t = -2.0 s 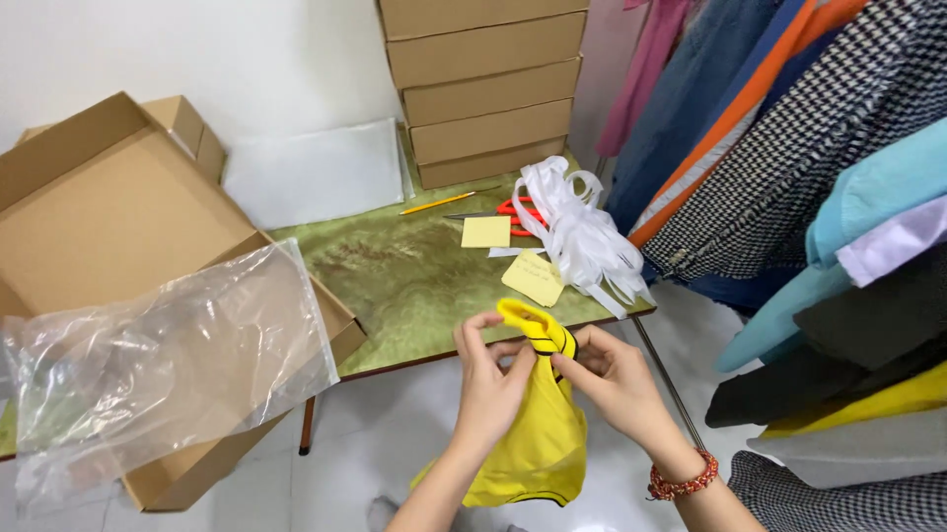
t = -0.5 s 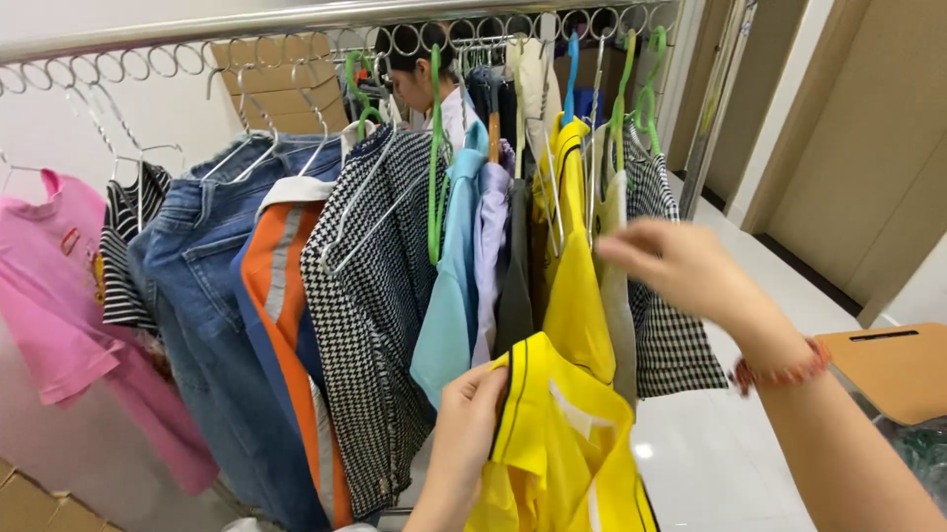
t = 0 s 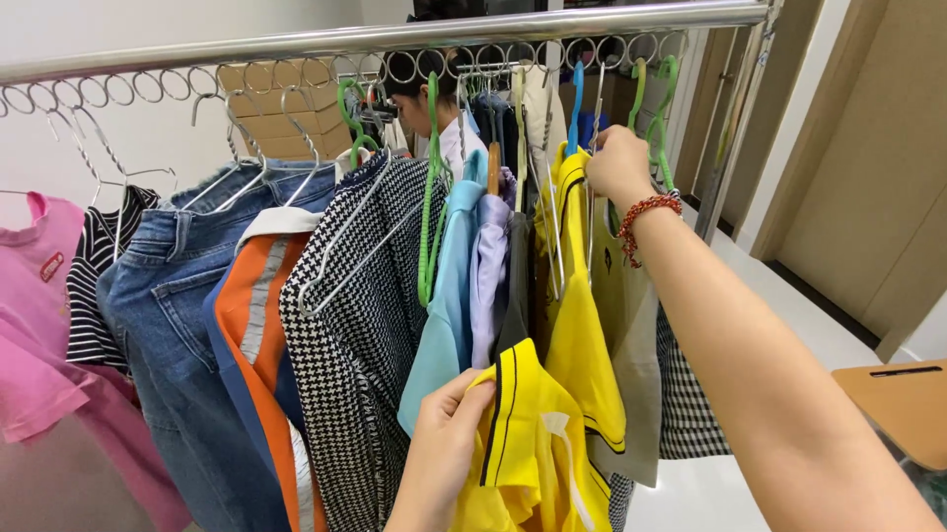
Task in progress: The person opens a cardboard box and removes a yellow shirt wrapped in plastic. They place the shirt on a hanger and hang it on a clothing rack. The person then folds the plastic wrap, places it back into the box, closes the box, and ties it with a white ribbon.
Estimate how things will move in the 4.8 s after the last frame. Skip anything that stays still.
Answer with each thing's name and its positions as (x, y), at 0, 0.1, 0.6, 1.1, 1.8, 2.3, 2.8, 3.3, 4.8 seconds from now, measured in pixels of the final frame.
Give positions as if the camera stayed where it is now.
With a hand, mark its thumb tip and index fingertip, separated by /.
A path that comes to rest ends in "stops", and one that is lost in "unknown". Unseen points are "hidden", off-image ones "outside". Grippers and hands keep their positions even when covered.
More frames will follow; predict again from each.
yellow polo shirt with black trim: (533, 451) (526, 453) (535, 497) (527, 513) outside outside outside outside outside
silver wire hanger: (592, 199) (597, 217) (630, 224) (645, 260) (706, 509) outside outside outside outside
left hand: (495, 383)/(516, 391) (489, 383)/(513, 387) (507, 391)/(526, 402) (484, 394)/(508, 391) (472, 403)/(495, 387) (515, 517)/outside outside/(576, 526) outside/(608, 500) outside/(533, 517)
right hand: (603, 162)/(594, 144) (616, 141)/(598, 136) (610, 129)/(604, 123) (665, 150)/(667, 148) (761, 467)/(748, 494) (717, 478)/(711, 512) (698, 481)/(691, 500) (678, 490)/(660, 492) (728, 502)/(710, 481)

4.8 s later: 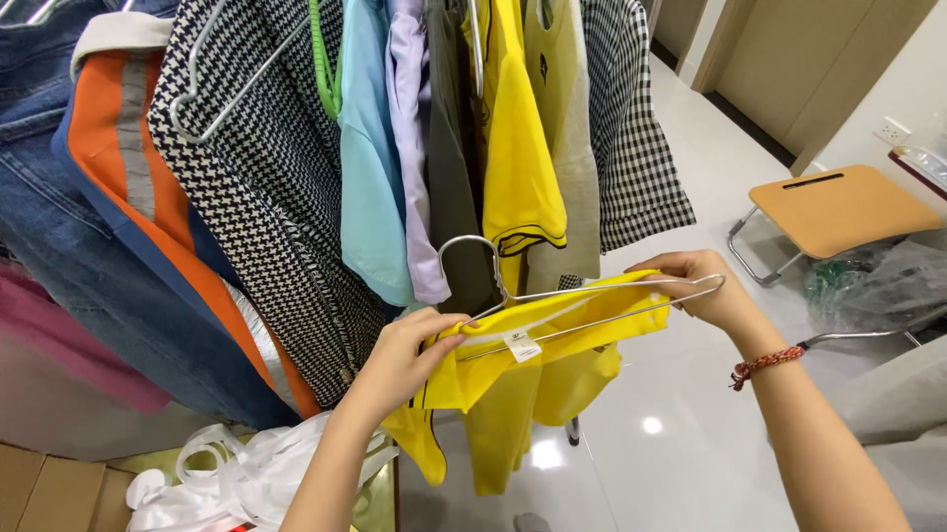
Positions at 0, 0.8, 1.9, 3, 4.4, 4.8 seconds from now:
yellow polo shirt with black trim: (511, 377) (497, 386) (500, 385) (535, 377) (522, 396) (528, 375)
silver wire hanger: (525, 318) (533, 309) (532, 337) (547, 320) (504, 326) (478, 307)
left hand: (459, 333)/(474, 313) (466, 325)/(476, 308) (505, 342)/(511, 328) (526, 335)/(525, 330) (482, 315)/(485, 307) (446, 298)/(447, 291)
right hand: (643, 280)/(630, 267) (632, 295)/(621, 293) (618, 291)/(612, 293) (661, 253)/(663, 250) (635, 313)/(631, 315) (689, 317)/(737, 321)

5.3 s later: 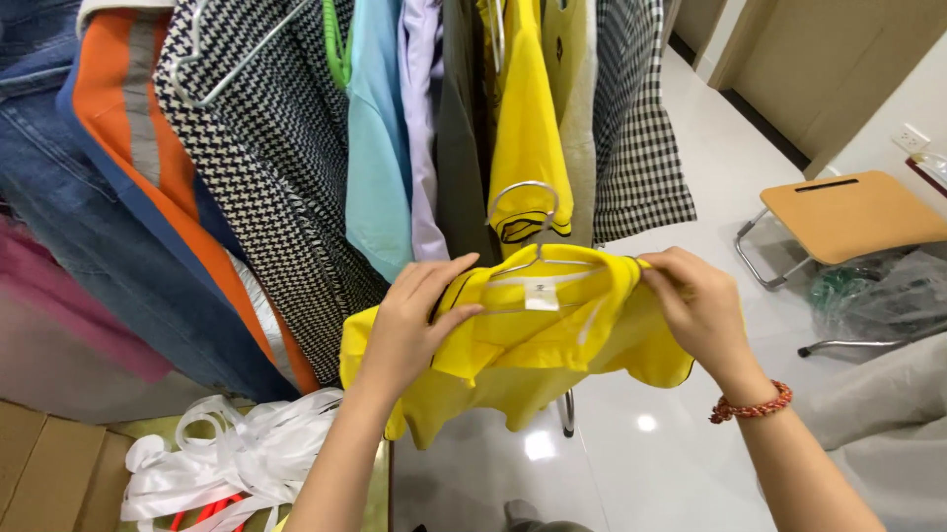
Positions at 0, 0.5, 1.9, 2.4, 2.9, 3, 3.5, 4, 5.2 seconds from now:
yellow polo shirt with black trim: (518, 347) (559, 332) (504, 373) (461, 356) (397, 286) (356, 255) (337, 158) (351, 172) hidden
silver wire hanger: (536, 278) (621, 246) (531, 292) (440, 246) (315, 1) outside hidden hidden hidden
left hand: (479, 307)/(472, 256) (373, 288)/(377, 275) (401, 250)/(401, 228) (326, 112)/(391, 85) (258, 135)/(297, 124) (250, 152)/(293, 143) (262, 181)/(280, 159) (325, 202)/(312, 152) outside
right hand: (647, 271)/(637, 270) (722, 248)/(714, 248) (692, 424)/(633, 387) (602, 400)/(528, 334) (359, 174)/(355, 127) (310, 102)/(329, 68) outside (303, 16)/(317, 4) outside

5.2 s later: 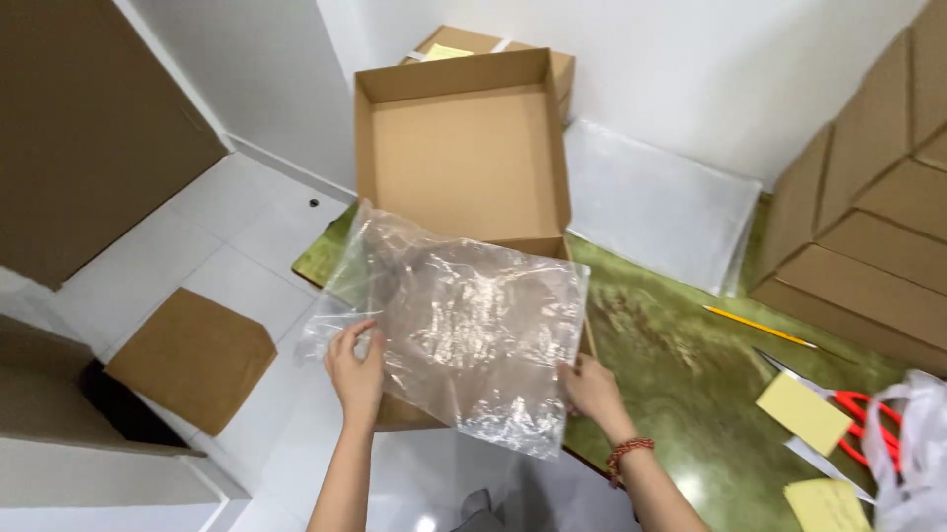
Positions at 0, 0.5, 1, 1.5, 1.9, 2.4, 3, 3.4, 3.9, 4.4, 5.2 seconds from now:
clear plastic zip bag: (456, 328) (450, 330) (455, 321) (470, 353) (476, 342) (448, 350) (375, 392) (362, 384) (355, 384) (385, 354) (561, 302)
left hand: (379, 336)/(376, 323) (311, 337)/(320, 334) (306, 388)/(310, 397) (355, 279)/(350, 287) (352, 259)/(363, 263) (284, 300)/(292, 297) (371, 270)/(374, 265) (375, 259)/(377, 260) (338, 257)/(340, 259) (251, 232)/(255, 234) (446, 299)/(443, 268)
right hand: (560, 363)/(560, 377) (577, 338)/(572, 344) (591, 316)/(594, 309) (604, 323)/(599, 320) (606, 327)/(606, 316) (583, 272)/(577, 275) (441, 306)/(433, 310) (384, 269)/(383, 277) (355, 266)/(355, 275) (522, 290)/(521, 293) (718, 238)/(706, 253)

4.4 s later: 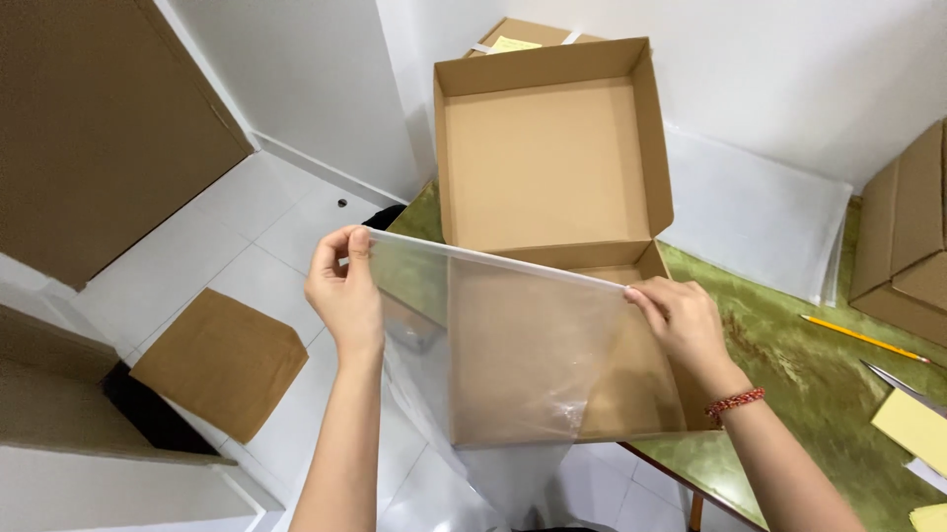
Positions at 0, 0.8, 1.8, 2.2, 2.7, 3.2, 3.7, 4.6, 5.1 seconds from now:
clear plastic zip bag: (496, 362) (687, 305) (739, 337) (867, 320) (899, 128) (746, 183) (727, 205) (740, 194) (740, 194)
left hand: (360, 229)/(363, 231) (555, 302)/(544, 268) (575, 382)/(575, 380) (675, 276)/(692, 281) (788, 82)/(797, 32) (723, 117)/(720, 89) (712, 224)/(714, 199) (718, 190)/(727, 176) (447, 334)/(429, 307)
right hand: (630, 292)/(626, 295) (878, 234)/(863, 252) outside/(944, 323) outside outside (847, 225)/(863, 181) (815, 269)/(836, 244) (695, 192)/(692, 194) (647, 170)/(643, 172)

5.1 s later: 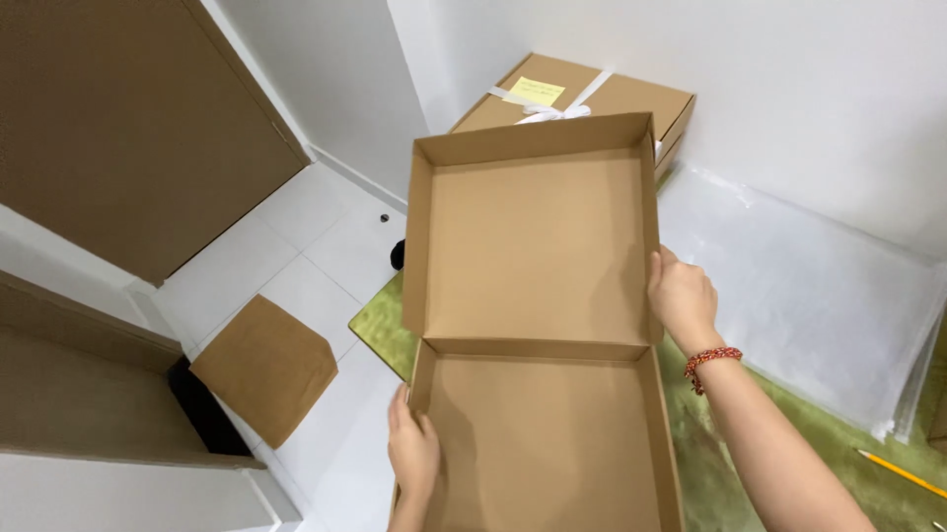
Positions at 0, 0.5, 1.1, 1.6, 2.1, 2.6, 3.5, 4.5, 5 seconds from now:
brown cardboard box with hinged lid: (536, 340) (548, 359) (548, 412) (537, 498) (534, 460) (538, 387) (581, 445) (583, 439) (582, 421)
left hand: (416, 418)/(402, 385) (413, 416)/(407, 381) (374, 380)/(391, 361) (302, 398)/(348, 339) (311, 429)/(369, 379) (381, 445)/(395, 426) (304, 405)/(385, 350) (338, 384)/(404, 338) (404, 400)/(408, 340)
right hand: (658, 258)/(658, 254) (680, 329)/(694, 297) (689, 396)/(687, 412) (756, 476)/(879, 463) (752, 471)/(759, 468) (664, 493)/(668, 478) outside/(863, 449) (937, 528)/(838, 418) (811, 490)/(811, 454)

